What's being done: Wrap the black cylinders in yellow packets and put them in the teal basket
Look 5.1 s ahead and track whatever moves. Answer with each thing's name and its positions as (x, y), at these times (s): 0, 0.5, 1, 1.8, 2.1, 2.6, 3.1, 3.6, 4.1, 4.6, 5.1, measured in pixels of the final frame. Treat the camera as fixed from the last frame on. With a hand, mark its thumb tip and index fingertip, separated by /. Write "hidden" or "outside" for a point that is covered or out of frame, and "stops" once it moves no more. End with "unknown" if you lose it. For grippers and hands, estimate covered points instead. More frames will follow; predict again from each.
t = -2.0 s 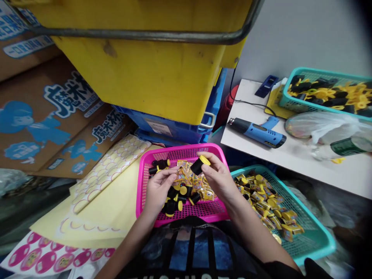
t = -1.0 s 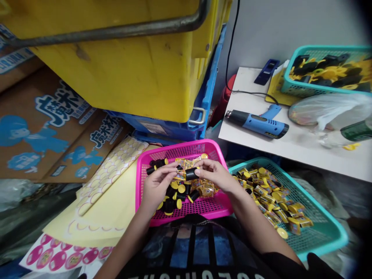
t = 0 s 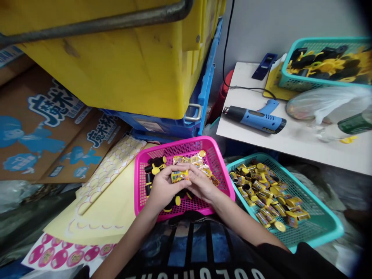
black cylinder with yellow cap: (181, 176) (198, 177) hidden hidden hidden hidden hidden hidden hidden hidden hidden
yellow printed packet: (178, 177) (193, 176) hidden hidden hidden hidden hidden hidden hidden hidden hidden
black cylinder with yellow cap: hidden hidden hidden hidden hidden hidden (173, 155) (173, 163) (168, 169) (168, 175) (242, 174)
yellow printed packet: hidden hidden hidden (172, 164) (168, 158) (157, 161) (158, 164) (166, 165) (162, 170) (165, 176) (238, 173)
left hand: (191, 180)/(185, 170) (197, 176)/(194, 165) (166, 170)/(168, 165) (168, 168)/(168, 160) (166, 162)/(162, 156) (155, 160)/(154, 156) (156, 166)/(157, 162) (162, 167)/(163, 160) (170, 173)/(168, 164) (176, 181)/(172, 170) (192, 184)/(191, 166)
right hand: (186, 172)/(176, 167) (197, 185)/(194, 172) (239, 172)/(237, 165) (173, 173)/(175, 165) (169, 161)/(174, 162) (170, 167)/(166, 166) (177, 158)/(178, 148) (174, 166)/(175, 158) (173, 165)/(165, 161) (175, 173)/(171, 166) (241, 177)/(237, 168)

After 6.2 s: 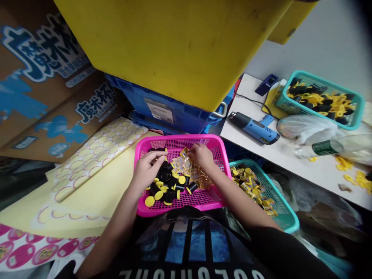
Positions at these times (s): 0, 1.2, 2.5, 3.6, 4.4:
black cylinder with yellow cap: hidden hidden (186, 156) (192, 168) hidden
yellow printed packet: (187, 153) (157, 153) (174, 156) (188, 168) hidden
left hand: (165, 156)/(167, 154) (159, 152)/(150, 144) (177, 158)/(174, 150) (198, 176)/(192, 160) (182, 156)/(179, 152)
right hand: (190, 153)/(191, 153) (178, 162)/(175, 159) (190, 155)/(194, 149) (214, 158)/(191, 157) (188, 162)/(187, 162)

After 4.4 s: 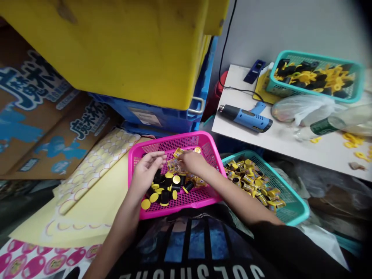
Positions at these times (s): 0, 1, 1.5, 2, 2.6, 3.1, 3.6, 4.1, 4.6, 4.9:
black cylinder with yellow cap: hidden hidden (168, 175) (163, 159) (161, 160) (160, 166) (246, 165) hidden hidden hidden
yellow printed packet: (178, 154) (159, 158) (152, 162) (153, 161) (153, 164) (155, 168) (241, 166) hidden hidden hidden
left hand: (164, 158)/(164, 153) (158, 159)/(154, 151) (148, 158)/(148, 155) (147, 158)/(150, 155) (162, 167)/(158, 156) (168, 170)/(163, 160) (183, 167)/(181, 152) (162, 159)/(163, 155) (170, 161)/(167, 153) (165, 159)/(159, 150)
right hand: (179, 162)/(179, 162) (159, 159)/(162, 156) (168, 181)/(167, 176) (165, 157)/(167, 154) (162, 166)/(164, 155) (167, 160)/(157, 158) (247, 167)/(239, 158) (185, 164)/(188, 162) (169, 159)/(170, 158) (169, 150)/(169, 162)

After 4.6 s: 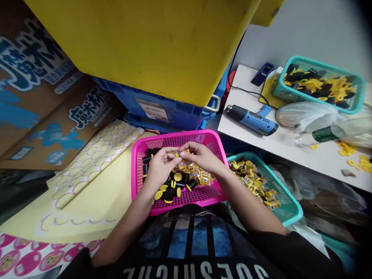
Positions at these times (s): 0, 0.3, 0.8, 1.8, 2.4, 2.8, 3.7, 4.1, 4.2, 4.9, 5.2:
black cylinder with yellow cap: hidden hidden (183, 163) (182, 159) (185, 167) (193, 166) hidden hidden hidden hidden hidden
yellow printed packet: (179, 154) (173, 155) (167, 157) (174, 161) (179, 169) (188, 167) hidden hidden hidden hidden hidden
yellow printed packet: hidden hidden hidden hidden hidden hidden hidden hidden hidden (181, 154) (162, 152)
left hand: (181, 159)/(177, 150) (176, 157)/(169, 146) (164, 155)/(163, 153) (184, 165)/(178, 154) (190, 172)/(185, 162) (199, 171)/(193, 161) (177, 157)/(174, 152) (168, 157)/(168, 155) (172, 158)/(171, 155) (183, 157)/(175, 146) (161, 152)/(156, 148)
right hand: (179, 156)/(179, 156) (180, 147)/(177, 159) (184, 168)/(184, 160) (187, 163)/(187, 154) (192, 163)/(185, 160) (203, 161)/(192, 160) (197, 172)/(195, 171) (194, 168)/(194, 166) (193, 165)/(194, 166) (186, 151)/(188, 162) (181, 175)/(182, 167)

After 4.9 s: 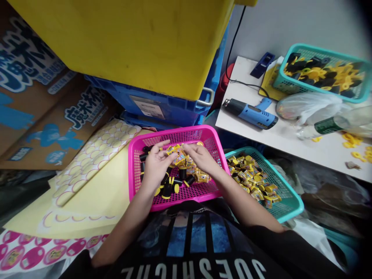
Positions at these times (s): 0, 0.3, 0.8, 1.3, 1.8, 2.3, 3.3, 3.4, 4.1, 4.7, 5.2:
black cylinder with yellow cap: hidden hidden (181, 152) (176, 157) (178, 165) (184, 170) (185, 164) (204, 162) hidden hidden hidden
yellow printed packet: (176, 150) (157, 149) (166, 155) (167, 159) (171, 166) (178, 171) (181, 166) (200, 162) hidden hidden hidden
yellow printed packet: hidden hidden hidden hidden hidden hidden hidden hidden hidden (175, 154) (167, 156)
left hand: (177, 153)/(170, 142) (156, 148)/(151, 145) (161, 154)/(161, 151) (174, 163)/(171, 154) (182, 171)/(178, 160) (186, 178)/(185, 165) (190, 168)/(189, 158) (198, 170)/(198, 152) (173, 164)/(176, 160) (175, 159)/(170, 151) (164, 155)/(163, 152)
right hand: (181, 147)/(184, 158) (179, 172)/(180, 164) (187, 152)/(185, 145) (179, 162)/(179, 151) (185, 159)/(171, 156) (194, 165)/(178, 158) (192, 158)/(180, 151) (214, 166)/(209, 154) (189, 167)/(189, 166) (175, 155)/(183, 162) (179, 184)/(174, 176)

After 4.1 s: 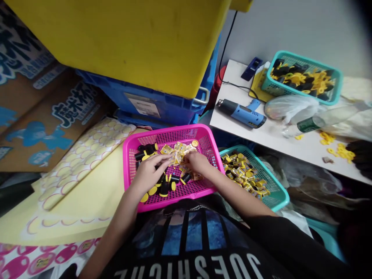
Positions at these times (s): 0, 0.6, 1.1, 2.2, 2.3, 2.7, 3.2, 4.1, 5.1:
black cylinder with yellow cap: hidden hidden (175, 177) (179, 156) (177, 159) (180, 165) (203, 161) hidden hidden
yellow printed packet: hidden (172, 152) (164, 154) (170, 157) (169, 159) (174, 166) (199, 161) hidden hidden
black cylinder with yellow cap: hidden hidden hidden hidden hidden hidden hidden (198, 159) (201, 149)
left hand: (170, 162)/(173, 158) (172, 156)/(167, 149) (161, 153)/(159, 150) (176, 162)/(172, 152) (178, 164)/(174, 153) (185, 170)/(181, 159) (197, 169)/(195, 150) (177, 159)/(179, 156) (170, 152)/(169, 148)
right hand: (185, 165)/(185, 164) (172, 152)/(180, 159) (176, 182)/(171, 175) (181, 166)/(182, 152) (183, 165)/(180, 152) (188, 160)/(168, 155) (214, 159)/(208, 155) (197, 164)/(191, 158) (190, 151)/(190, 153)

